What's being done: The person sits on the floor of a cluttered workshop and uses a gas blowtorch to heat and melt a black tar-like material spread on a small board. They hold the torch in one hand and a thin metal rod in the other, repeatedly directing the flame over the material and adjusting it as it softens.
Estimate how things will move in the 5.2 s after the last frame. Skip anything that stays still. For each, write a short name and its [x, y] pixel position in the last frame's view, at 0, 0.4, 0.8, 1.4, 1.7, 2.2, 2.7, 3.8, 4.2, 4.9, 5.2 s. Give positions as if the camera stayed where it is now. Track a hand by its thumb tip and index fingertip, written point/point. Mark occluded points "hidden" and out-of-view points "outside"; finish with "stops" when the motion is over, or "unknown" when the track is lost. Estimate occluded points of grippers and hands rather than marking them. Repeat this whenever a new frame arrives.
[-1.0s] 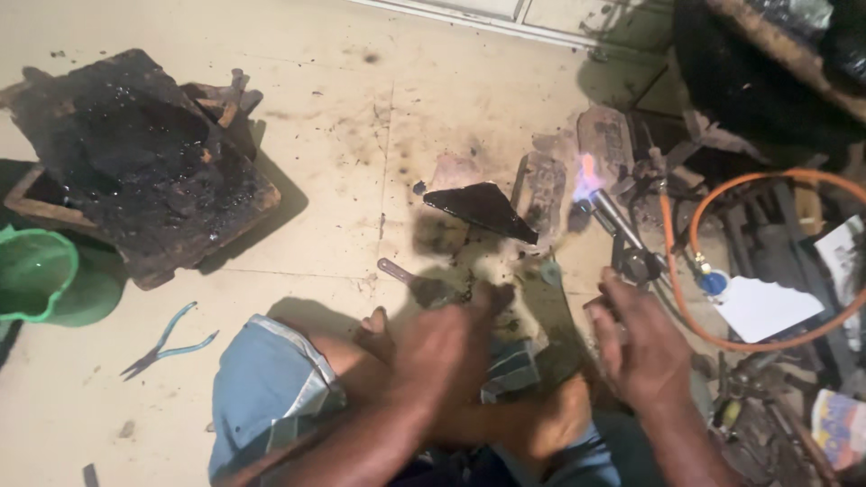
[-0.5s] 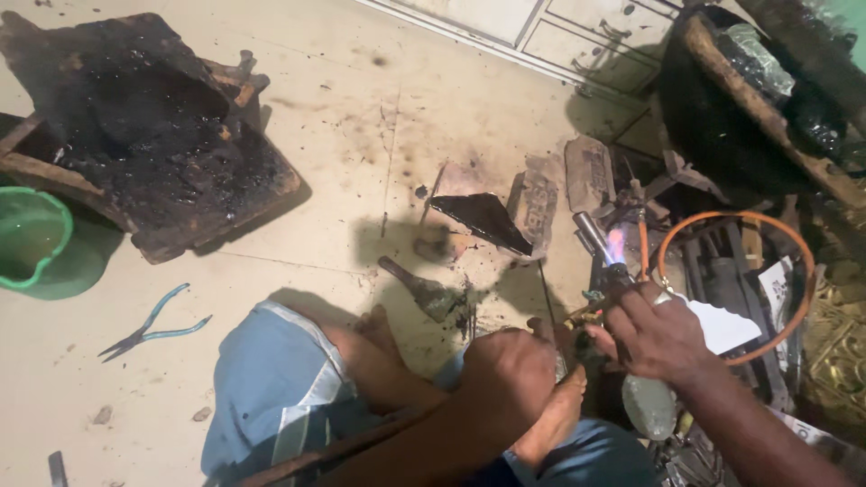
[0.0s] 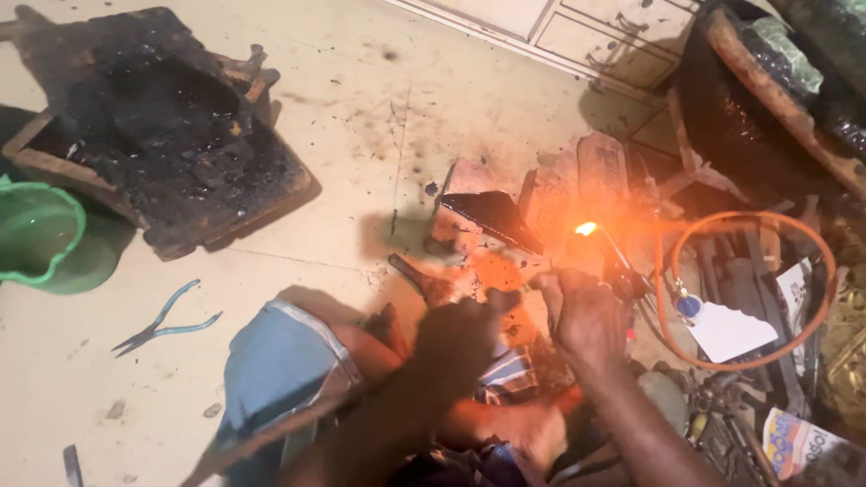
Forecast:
brass gas blowtorch with dark handle: [530, 287] [366, 192] [346, 193] [322, 196] [330, 189] [347, 189] stops
left hand: [489, 327]/[500, 304] [341, 232]/[326, 216] [329, 227]/[311, 225] [304, 234]/[282, 214] [314, 249]/[306, 210] [378, 387]/[367, 346] [443, 430]/[440, 377] [446, 398]/[422, 381] [472, 404]/[448, 388] stops
right hand: [543, 284]/[552, 282] [518, 391]/[522, 388] [499, 382]/[514, 388] [492, 392]/[504, 382] [477, 398]/[483, 390] [449, 394]/[455, 387] [456, 380]/[463, 384] [320, 380]/[326, 369] [293, 364]/[295, 352] [316, 360]/[316, 348] [316, 365]/[314, 353]

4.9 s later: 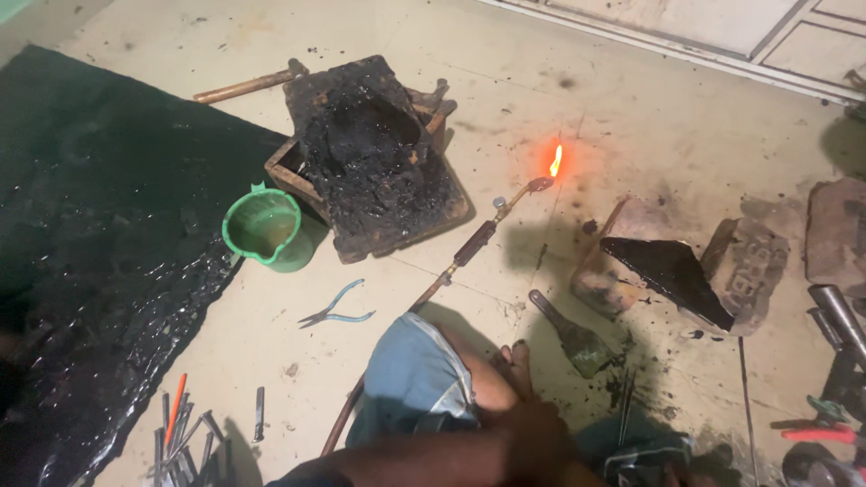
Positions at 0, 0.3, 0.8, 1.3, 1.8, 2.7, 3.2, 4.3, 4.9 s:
left hand: outside/[562, 460] outside/[567, 462] outside outside outside outside outside [500, 461]/[494, 451] [446, 356]/[438, 346]
right hand: [432, 380]/[433, 368] [430, 385]/[431, 373] [644, 484]/[647, 482] [634, 473]/[653, 466] [632, 475]/[654, 467] [659, 483]/[673, 478] [665, 481]/[674, 476] [648, 481]/[659, 470] [591, 411]/[594, 409]

